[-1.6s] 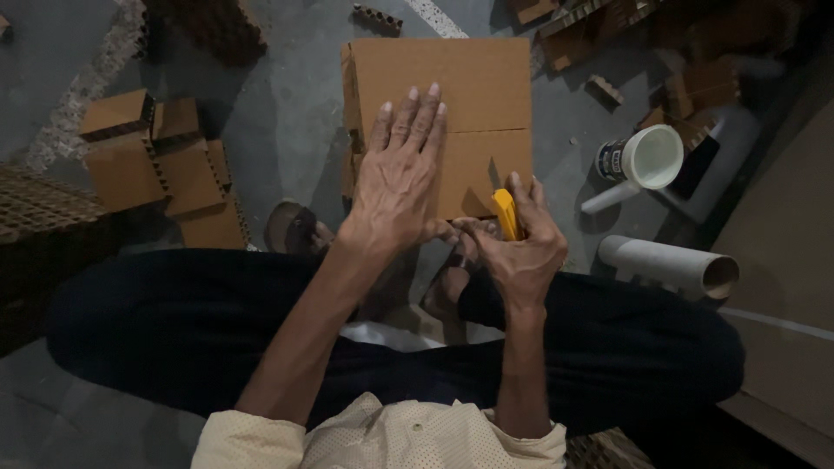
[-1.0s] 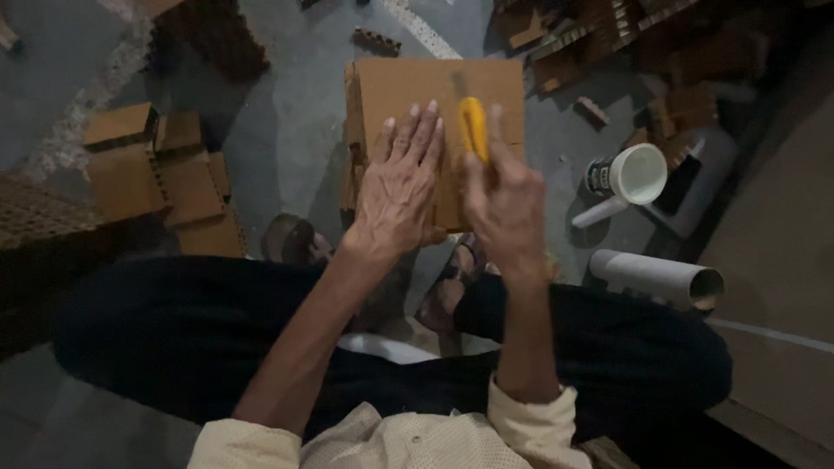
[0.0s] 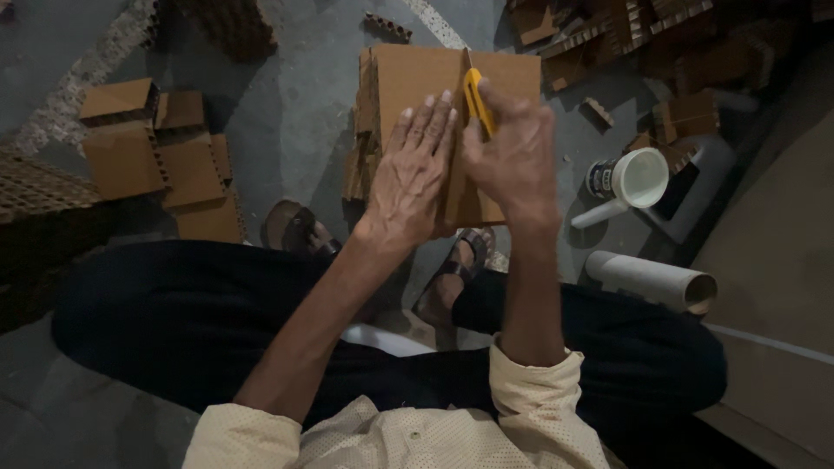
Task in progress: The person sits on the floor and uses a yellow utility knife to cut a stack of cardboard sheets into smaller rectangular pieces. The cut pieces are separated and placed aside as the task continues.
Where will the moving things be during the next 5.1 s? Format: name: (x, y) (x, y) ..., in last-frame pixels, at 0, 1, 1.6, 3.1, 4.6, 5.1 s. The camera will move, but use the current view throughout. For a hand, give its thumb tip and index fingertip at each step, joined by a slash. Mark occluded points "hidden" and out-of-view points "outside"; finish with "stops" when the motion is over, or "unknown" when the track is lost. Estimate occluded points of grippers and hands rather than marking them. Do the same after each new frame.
yellow utility knife: (480, 104) (476, 252) (476, 249) (494, 118) (493, 110) (497, 88)
left hand: (457, 214)/(449, 108) (463, 229)/(449, 110) (448, 217)/(454, 111) (445, 224)/(470, 121) stops
right hand: (478, 129)/(483, 85) (470, 271)/(481, 232) (466, 277)/(476, 237) (489, 135)/(509, 90) (489, 126)/(505, 79) (497, 112)/(504, 64)

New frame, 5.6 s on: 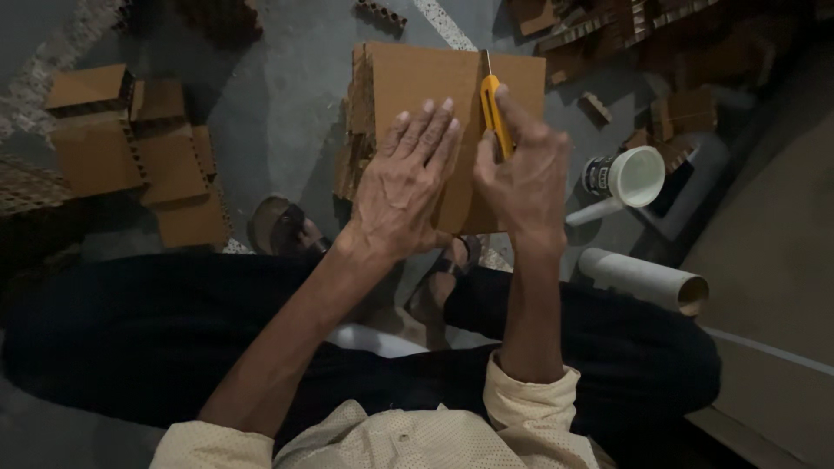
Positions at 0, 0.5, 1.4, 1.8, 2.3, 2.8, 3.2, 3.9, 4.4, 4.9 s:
yellow utility knife: (495, 117) (497, 161) (505, 254) (503, 294) (538, 184) (499, 121) (499, 104) (478, 273) (567, 251) (543, 260)
brown honeycomb cardboard piece: (456, 188) (456, 188) (456, 188) (456, 188) (456, 188) (456, 188) (456, 188) (456, 188) (457, 179) (475, 219)
left hand: (449, 246)/(450, 120) (448, 237)/(452, 119) (457, 233)/(451, 114) (450, 237)/(450, 116) (453, 230)/(451, 121) (444, 235)/(451, 121) (447, 239)/(452, 123) (451, 238)/(452, 118) (448, 229)/(454, 137) (464, 246)/(455, 174)
right hand: (497, 138)/(503, 91) (494, 178)/(506, 131) (496, 270)/(510, 224) (497, 308)/(510, 261) (532, 207)/(563, 159) (495, 138)/(509, 91) (502, 125)/(507, 78) (469, 279)/(487, 245) (531, 235)/(559, 226) (548, 229)/(525, 227)

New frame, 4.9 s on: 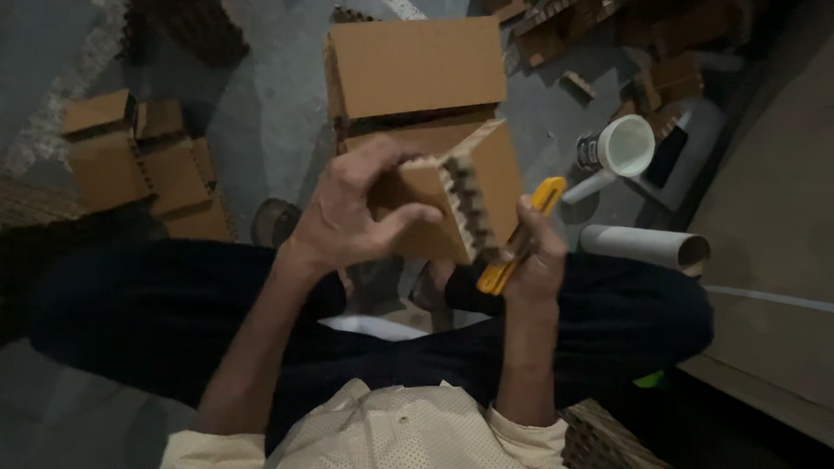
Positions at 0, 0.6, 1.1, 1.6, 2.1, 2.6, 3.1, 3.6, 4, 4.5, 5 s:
yellow utility knife: (524, 234) (464, 238) (636, 204) (605, 65) (531, 85) (509, 116) (505, 103) (490, 111) (567, 150) (526, 159) (507, 178)
brown honeycomb cardboard piece: (450, 198) (405, 207) (391, 216) (85, 120) (158, 190) (162, 217) stops
brown honeycomb cardboard piece: (418, 66) (418, 66) (418, 66) (418, 66) (418, 66) (421, 110) (431, 102) (419, 115) (476, 110) (426, 141) (438, 152)
narrow honeycomb cardboard strip: hidden (421, 183) (622, 184) hidden hidden hidden hidden hidden hidden hidden hidden
narrow honeycomb cardboard strip: hidden hidden hidden hidden hidden hidden hidden hidden (463, 121) (452, 147) (466, 145)
left hand: (435, 223)/(420, 154) (436, 200)/(398, 208) (387, 226)/(374, 176) (53, 148)/(16, 93) (109, 163)/(79, 150) (250, 130)/(231, 52) (411, 132)/(407, 43) (430, 175)/(392, 73) (447, 174)/(432, 57) (452, 145)/(419, 132) (442, 191)/(449, 168)
right hand: (526, 203)/(504, 204) (439, 211)/(454, 186) (645, 168)/(617, 159) (567, 38)/(575, 25) (485, 87)/(518, 82) (465, 126)/(496, 120) (462, 116)/(495, 105) (457, 118)/(489, 108) (563, 110)/(544, 119) (479, 153)/(501, 127) (462, 141)/(485, 130)

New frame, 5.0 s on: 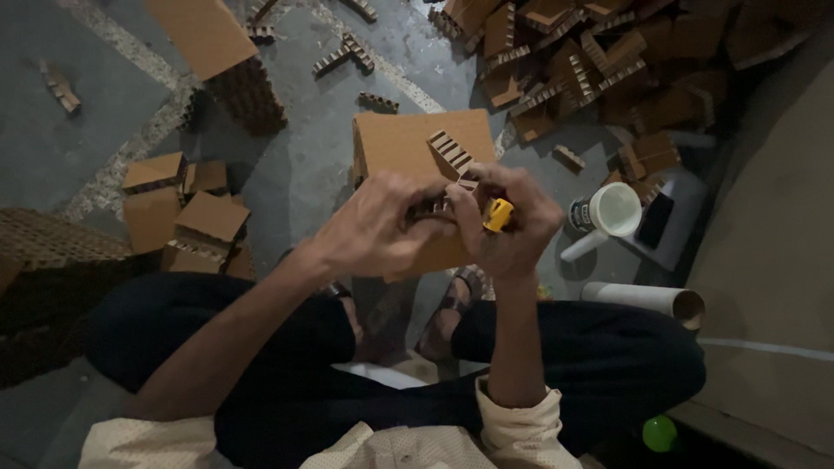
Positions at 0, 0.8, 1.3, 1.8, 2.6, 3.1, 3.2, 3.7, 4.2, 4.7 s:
yellow utility knife: (498, 216) (564, 99) (556, 245) (489, 207) (528, 218) (498, 221) (496, 220) (495, 234) (504, 164) (503, 169)
brown honeycomb cardboard piece: (440, 195) (288, 82) (240, 91) (232, 187) stops
brown honeycomb cardboard piece: (430, 248) (430, 248) (430, 248) (430, 248) (450, 199) (419, 193) stops
brown honeycomb cardboard piece: (421, 143) (421, 143) (421, 143) (421, 143) (421, 143) (421, 143) (421, 143) (421, 143) (421, 111) (416, 110)
narrow honeycomb cardboard strip: (464, 189) (401, 10) hidden hidden hidden hidden hidden hidden hidden hidden
left hand: (443, 227)/(449, 208) (244, 123)/(256, 49) (227, 78)/(225, 46) (217, 184)/(150, 86) (372, 241)/(364, 216) (365, 218)/(354, 188) (366, 211)/(330, 171) (374, 193)/(341, 159) (379, 173)/(343, 132) (375, 169)/(341, 131)
right hand: (460, 185)/(479, 176) (529, 66)/(552, 50) (539, 222)/(559, 197) (476, 193)/(474, 196) (515, 201)/(520, 194) (480, 215)/(491, 194) (479, 217)/(496, 198) (462, 221)/(487, 215) (473, 162)/(496, 157) (470, 164)/(490, 155)

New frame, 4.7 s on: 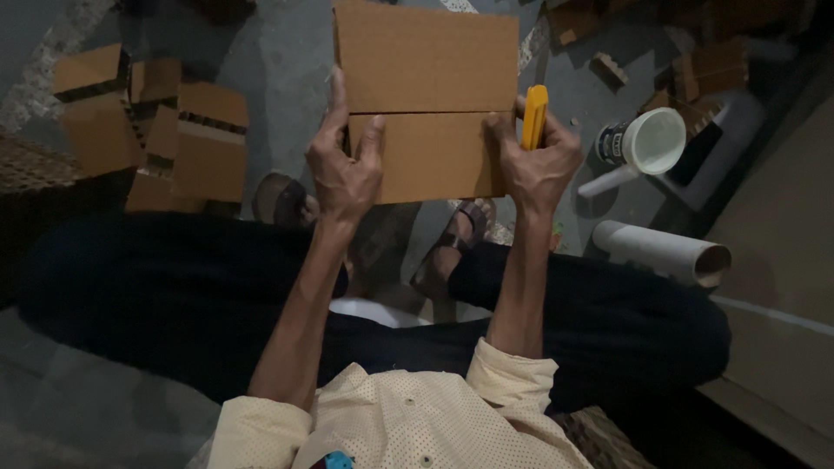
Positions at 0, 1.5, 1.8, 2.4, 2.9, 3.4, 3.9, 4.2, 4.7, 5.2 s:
yellow utility knife: (533, 122) (543, 120) (546, 119) (550, 119) (551, 117) (527, 97) (463, 73) (460, 71) (462, 74) (460, 200)
left hand: (378, 121)/(336, 70) (435, 176)/(419, 86) (408, 160)/(419, 90) (441, 192)/(437, 98) (454, 206)/(435, 104) (421, 182)/(434, 99) (434, 204)/(431, 109) (434, 208)/(428, 108) (433, 203)/(429, 107) (443, 202)/(425, 103)
right hand: (493, 115)/(517, 102) (491, 113)/(525, 103) (491, 116)/(526, 103) (498, 115)/(531, 105) (499, 113)/(531, 104) (508, 116)/(538, 69) (465, 83)/(477, 51) (462, 81)/(468, 49) (463, 91)/(472, 76) (450, 213)/(449, 188)

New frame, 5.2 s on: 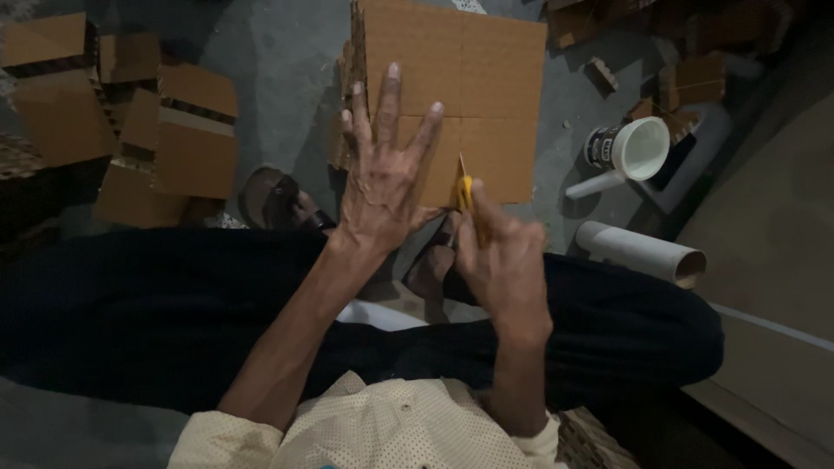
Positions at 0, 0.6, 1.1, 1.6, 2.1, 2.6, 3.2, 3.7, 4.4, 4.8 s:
yellow utility knife: (470, 208) (458, 234) (456, 238) (465, 277) (496, 107) (489, 86) (490, 84) (489, 85) (491, 72) (492, 137)
left hand: (447, 206)/(440, 105) (436, 188)/(448, 101) (431, 173)/(436, 93) (427, 175)/(438, 97) (435, 201)/(456, 120) (429, 194)/(453, 114) (434, 185)/(457, 113) (431, 177)/(457, 113) (434, 185)/(450, 114) (436, 178)/(452, 109)
right hand: (460, 222)/(460, 196) (451, 243)/(468, 214) (449, 245)/(465, 215) (458, 280)/(478, 246) (490, 114)/(518, 68) (485, 93)/(507, 51) (486, 90)/(506, 46) (486, 95)/(505, 51) (489, 75)/(502, 37) (491, 148)/(504, 104)

